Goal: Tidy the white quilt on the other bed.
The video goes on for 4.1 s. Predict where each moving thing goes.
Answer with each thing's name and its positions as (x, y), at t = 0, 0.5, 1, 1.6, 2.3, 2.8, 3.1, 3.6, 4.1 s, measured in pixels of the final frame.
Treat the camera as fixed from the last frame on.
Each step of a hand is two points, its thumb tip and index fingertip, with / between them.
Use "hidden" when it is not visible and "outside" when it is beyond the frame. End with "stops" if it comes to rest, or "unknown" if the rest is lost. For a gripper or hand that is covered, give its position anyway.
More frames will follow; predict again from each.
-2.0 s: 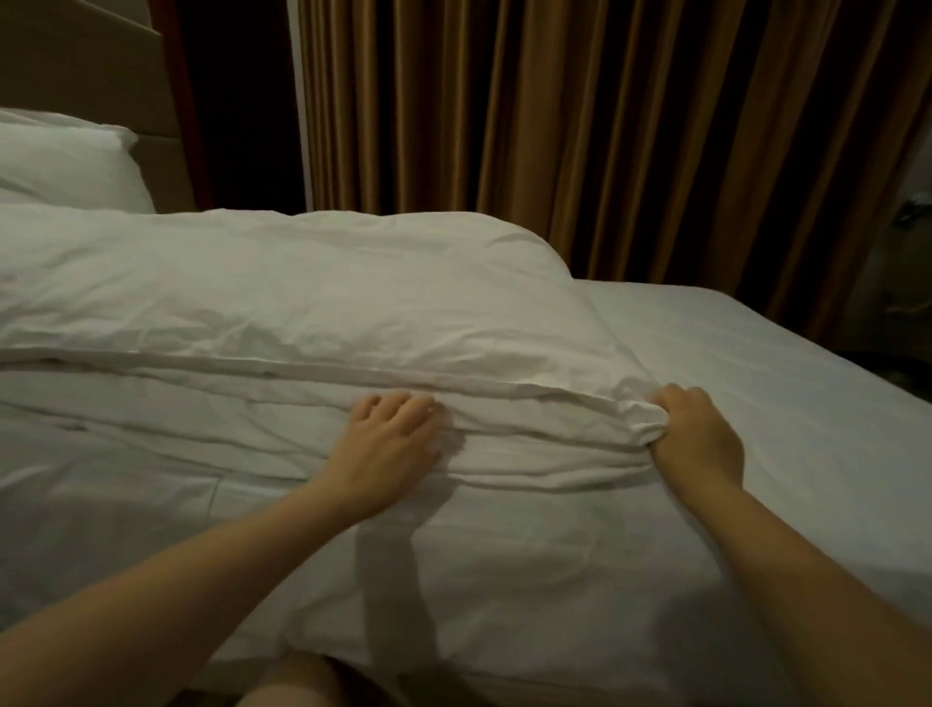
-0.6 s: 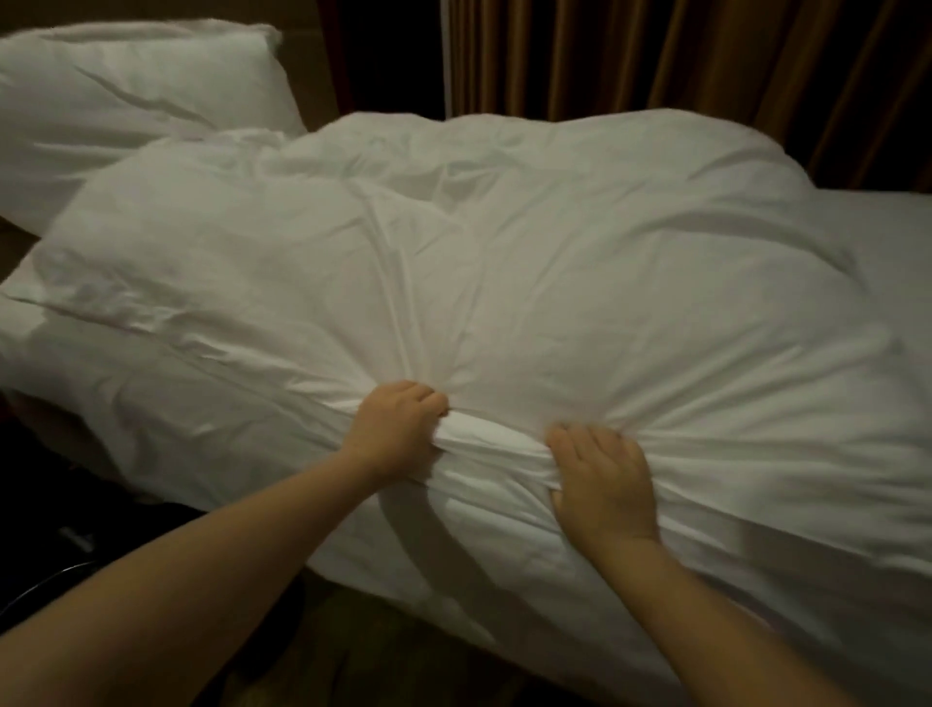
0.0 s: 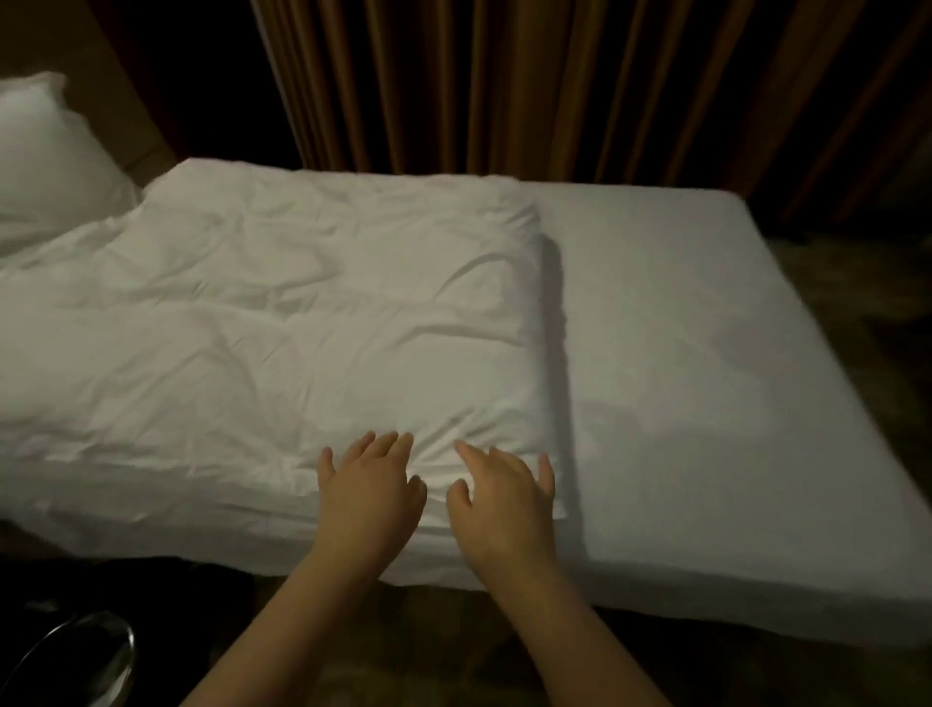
left hand: (420, 455)/(411, 406) outside outside outside (809, 13)/(798, 20) (670, 19)/(657, 29) (576, 26)/(565, 31) (495, 77)/(487, 88) (374, 116)/(358, 118)
right hand: (456, 462)/(455, 417) outside outside outside outside/(808, 7) (673, 17)/(661, 23) (572, 16)/(558, 18) (469, 72)/(455, 79) (352, 108)/(334, 117)

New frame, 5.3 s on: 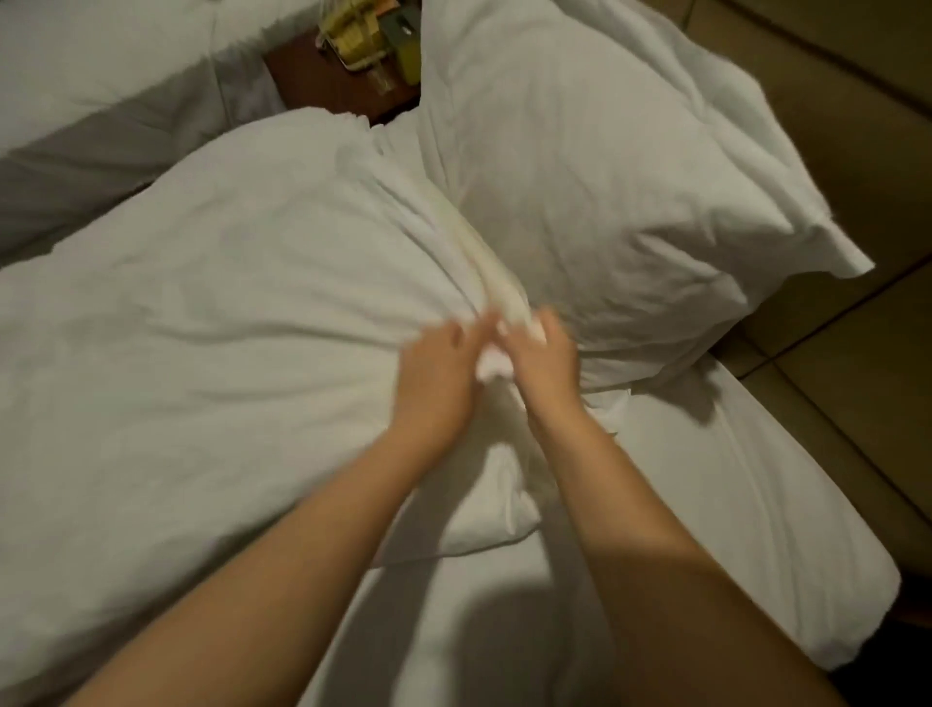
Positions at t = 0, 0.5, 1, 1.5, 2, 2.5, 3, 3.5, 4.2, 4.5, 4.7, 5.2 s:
white quilt: (233, 364) (202, 397) (220, 395) (223, 403) (242, 422) (206, 439) (202, 448) (137, 488) (125, 511) (119, 529) (127, 520) (134, 523)
left hand: (475, 347)/(489, 294) (379, 580)/(391, 489) (208, 540)/(224, 503) (243, 525)/(252, 486) (158, 649)/(133, 588) outside outside outside outside outside outside outside
right hand: (489, 321)/(503, 328) (502, 501)/(545, 514) (346, 539)/(348, 546) (344, 554)/(342, 553) (282, 635)/(292, 635) outside/(124, 682) outside outside outside outside outside outside

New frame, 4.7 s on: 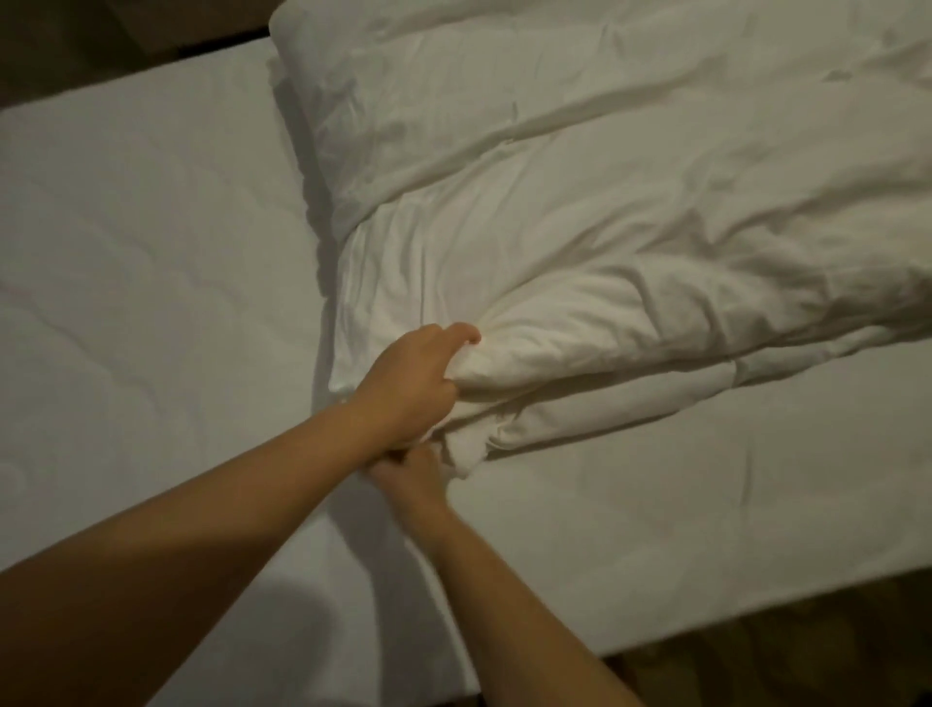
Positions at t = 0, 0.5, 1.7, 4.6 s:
white quilt: (633, 189) (638, 190) (628, 197) (600, 220)
left hand: (445, 369)/(476, 324) (510, 402)/(510, 326) (400, 459)/(457, 386) (325, 231)/(345, 239)
right hand: (345, 468)/(370, 440) (443, 402)/(445, 388) (440, 438)/(439, 406) (354, 454)/(400, 436)

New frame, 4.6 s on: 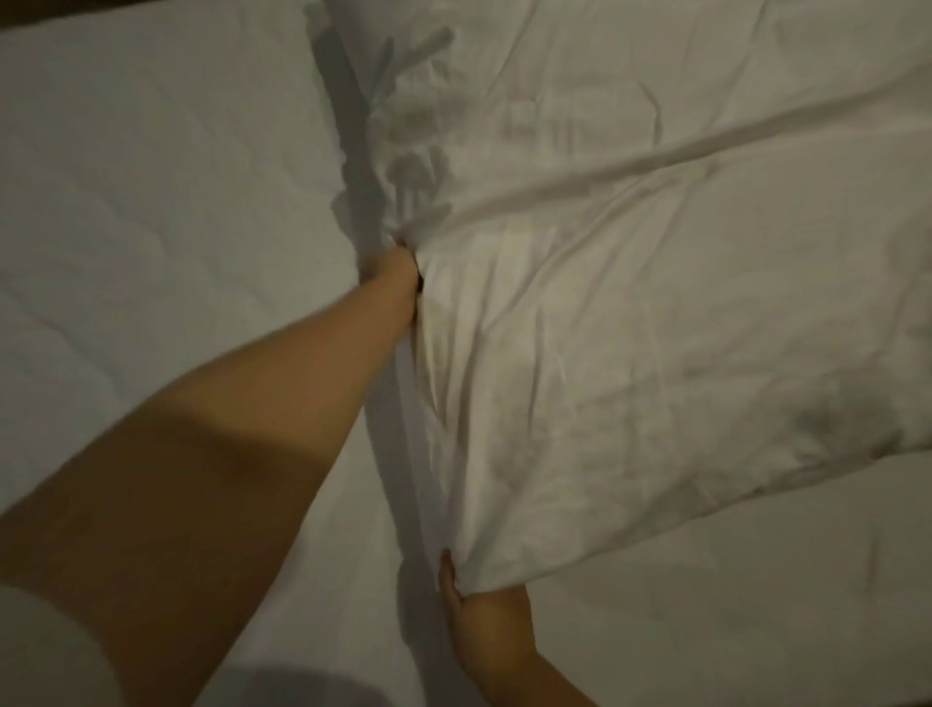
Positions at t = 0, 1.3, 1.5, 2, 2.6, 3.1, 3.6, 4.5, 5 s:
white quilt: (684, 233) (784, 174) (784, 174) (784, 174) (805, 161) (829, 163) (852, 168) (756, 180) (631, 178)
left hand: (391, 244)/(410, 251) (736, 609)/(764, 624) outside outside outside outside outside outside unknown
right hand: (433, 539)/(476, 502) (801, 624)/(773, 563) outside outside outside outside outside outside outside

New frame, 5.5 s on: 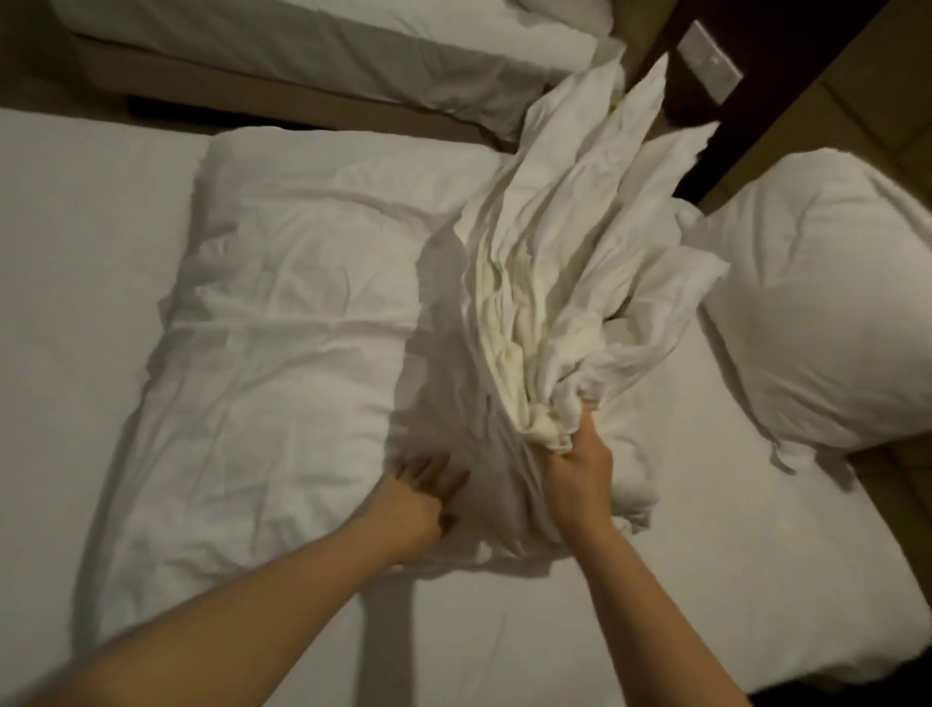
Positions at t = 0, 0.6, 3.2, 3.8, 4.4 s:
white quilt: (408, 343) (492, 343) (417, 334) (416, 330) (359, 305)
left hand: (457, 508)/(466, 458) (553, 413)/(536, 370) (418, 364)/(388, 359) (406, 379)/(351, 327) (365, 323)/(373, 252)
right hand: (530, 419)/(532, 398) (746, 417)/(787, 413) (431, 400)/(417, 383) (438, 208)/(498, 250) (388, 238)/(416, 227)

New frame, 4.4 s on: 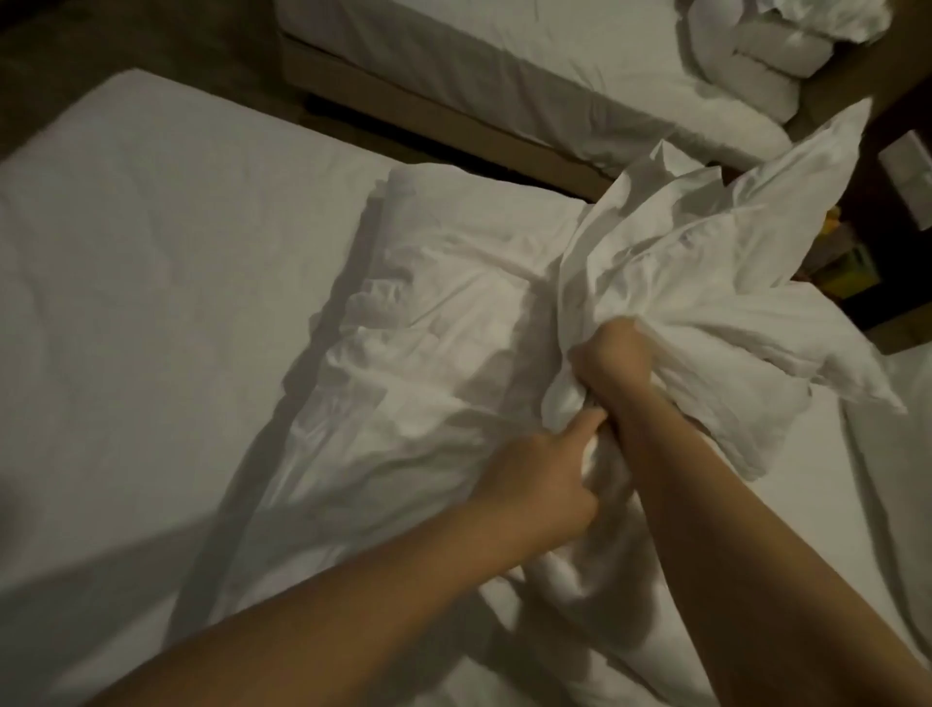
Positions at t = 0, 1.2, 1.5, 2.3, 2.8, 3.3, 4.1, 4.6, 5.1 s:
white quilt: (532, 401) (449, 388) (478, 403) (476, 443) (483, 455) (497, 490) (565, 326) (538, 300) (594, 196)
left hand: (579, 466)/(604, 384) (306, 477)/(262, 417) (396, 510)/(352, 420) (306, 533)/(307, 488) (220, 618)/(196, 553) (313, 543)/(315, 471) (523, 351)/(554, 313) (485, 217)/(500, 153) (523, 166)/(550, 90)
right hand: (588, 342)/(615, 333) (281, 413)/(310, 367) (382, 424)/(383, 382) (340, 543)/(354, 491) (320, 703)/(356, 622) (436, 637)/(467, 557) (612, 294)/(647, 280) (541, 266)/(556, 247) (653, 22)/outside

